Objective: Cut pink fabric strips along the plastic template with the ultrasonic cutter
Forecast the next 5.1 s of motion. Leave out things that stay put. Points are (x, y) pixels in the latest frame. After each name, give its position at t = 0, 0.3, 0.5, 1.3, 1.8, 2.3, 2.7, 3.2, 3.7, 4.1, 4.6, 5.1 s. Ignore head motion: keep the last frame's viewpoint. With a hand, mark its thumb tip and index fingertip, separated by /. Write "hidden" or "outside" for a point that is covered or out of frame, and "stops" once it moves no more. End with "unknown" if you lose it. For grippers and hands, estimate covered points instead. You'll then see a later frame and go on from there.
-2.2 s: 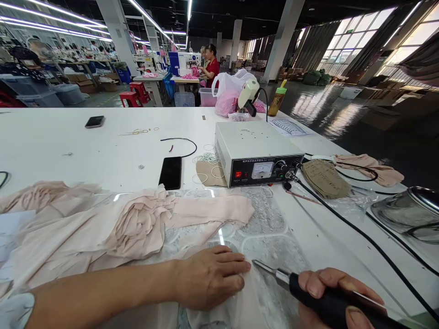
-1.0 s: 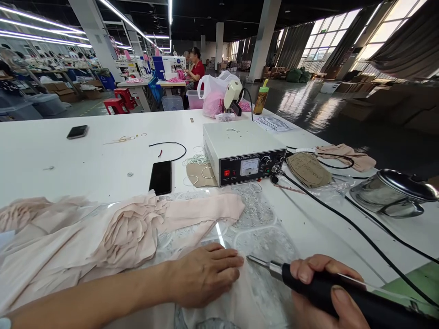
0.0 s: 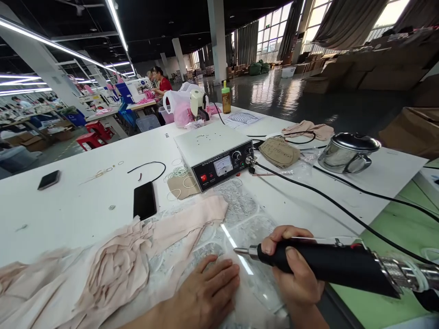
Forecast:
black handheld ultrasonic cutter: (329, 262) (330, 262) (328, 263) (325, 263) (332, 282) (335, 278) (343, 294) (344, 297) (342, 298) (359, 309) (358, 310) (383, 328)
pale pink fabric piece: (230, 313) (229, 316) (229, 316) (230, 319) (234, 320) (233, 317) (230, 318) (229, 320) (229, 321) (216, 302) (219, 301) (209, 284)
left hand: (234, 299)/(241, 283) (237, 300)/(245, 280) (240, 300)/(246, 279) (238, 304)/(244, 286) (240, 301)/(246, 286) (240, 302)/(247, 288) (239, 301)/(246, 289) (239, 303)/(246, 291) (240, 304)/(247, 294) (237, 291)/(245, 285) (238, 291)/(247, 287) (230, 277)/(239, 273)
right hand: (289, 245)/(286, 241) (290, 246)/(287, 240) (290, 247)/(288, 242) (291, 249)/(289, 243) (308, 266)/(303, 263) (297, 263)/(295, 263) (320, 275)/(314, 273) (319, 281)/(312, 278) (308, 278)/(307, 280) (334, 292)/(328, 288) (324, 290)/(320, 287) (368, 313)/(350, 301)

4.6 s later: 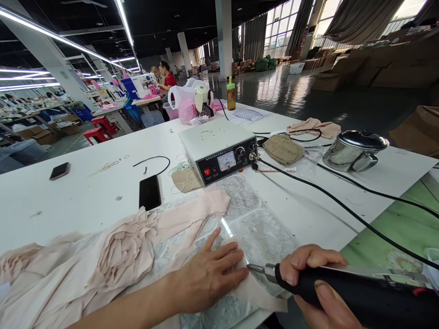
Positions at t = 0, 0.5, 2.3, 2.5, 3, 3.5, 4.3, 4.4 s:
black handheld ultrasonic cutter: (351, 292) (374, 309) (360, 298) (347, 272) (335, 258) (373, 306) (369, 307) (373, 312)
pale pink fabric piece: (219, 285) (211, 270) (204, 266) (204, 263) (204, 261) (203, 263) stops
left hand: (238, 277)/(246, 274) (230, 264)/(240, 262) (256, 322)/(261, 292) stops
right hand: (321, 275)/(317, 272) (361, 296)/(345, 285) (359, 290)/(348, 280) (308, 257)/(304, 245) (290, 241)/(286, 234) (363, 298)/(344, 284) (347, 293)/(334, 282) (365, 302)/(347, 291)

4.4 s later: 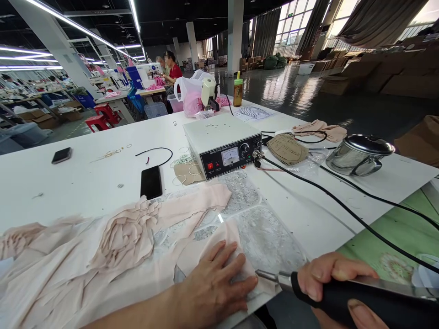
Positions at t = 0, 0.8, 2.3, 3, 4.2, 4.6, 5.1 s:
black handheld ultrasonic cutter: (367, 302) hidden (331, 254) (342, 261) hidden hidden (215, 320)
pale pink fabric piece: (200, 253) (199, 253) (196, 252) (196, 251) (191, 260) (180, 262) (136, 304)
left hand: (248, 306)/(256, 281) (248, 306)/(258, 281) (246, 304)/(258, 281) (247, 305)/(261, 279) (225, 280)/(223, 263) (224, 263)/(221, 265) (206, 311)/(206, 294)

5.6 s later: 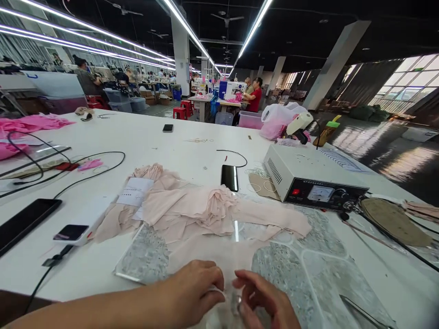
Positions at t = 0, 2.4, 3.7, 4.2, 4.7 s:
pale pink fabric piece: (213, 256) (192, 211) hidden hidden hidden
pale pink fabric piece: hidden hidden (259, 213) (273, 225) (247, 275)
left hand: (221, 297)/(221, 295) (166, 201)/(174, 201) unknown

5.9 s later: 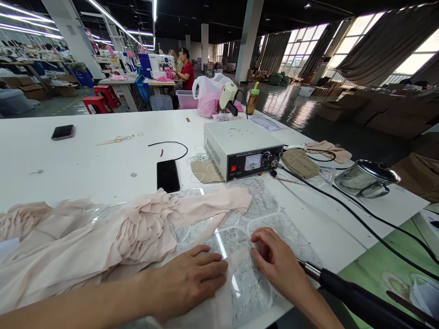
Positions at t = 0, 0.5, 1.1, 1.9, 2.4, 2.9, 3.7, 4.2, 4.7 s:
black handheld ultrasonic cutter: (367, 302) (367, 302) (367, 302) (367, 302) (367, 302) (354, 285) (335, 277) (335, 281) (334, 277)
pale pink fabric piece: (211, 305) (213, 302) (212, 299) (211, 299) (202, 309) (203, 314) stops
left hand: (219, 288)/(228, 285) (228, 280)/(240, 270) (226, 278)/(239, 273) stops
right hand: (256, 248)/(255, 250) (278, 284)/(269, 270) (264, 278)/(252, 261) (263, 277)/(251, 261) unknown

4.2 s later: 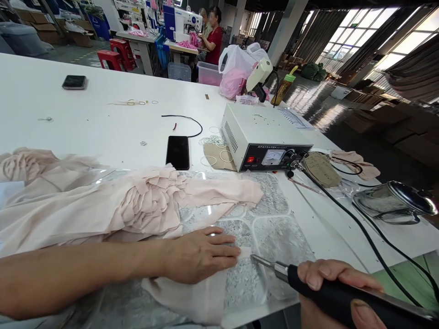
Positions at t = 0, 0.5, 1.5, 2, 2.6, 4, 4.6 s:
black handheld ultrasonic cutter: (346, 301) (345, 296) (332, 290) (328, 285) (328, 301) (367, 304) (381, 312)
pale pink fabric piece: (196, 292) (196, 293) (195, 296) (195, 298) (194, 299) (208, 308) (208, 252)
left hand: (224, 266)/(238, 268) (224, 267)/(237, 267) (220, 271)/(230, 264) (221, 272)/(231, 265) (220, 271)/(231, 265) (223, 285)/(227, 279) (221, 269)/(223, 269)
right hand: (361, 295)/(347, 285) (351, 292)/(343, 282) (343, 290)/(333, 274) (314, 274)/(311, 269) (327, 294)/(318, 284) (355, 292)/(351, 284) (370, 298)/(365, 286)

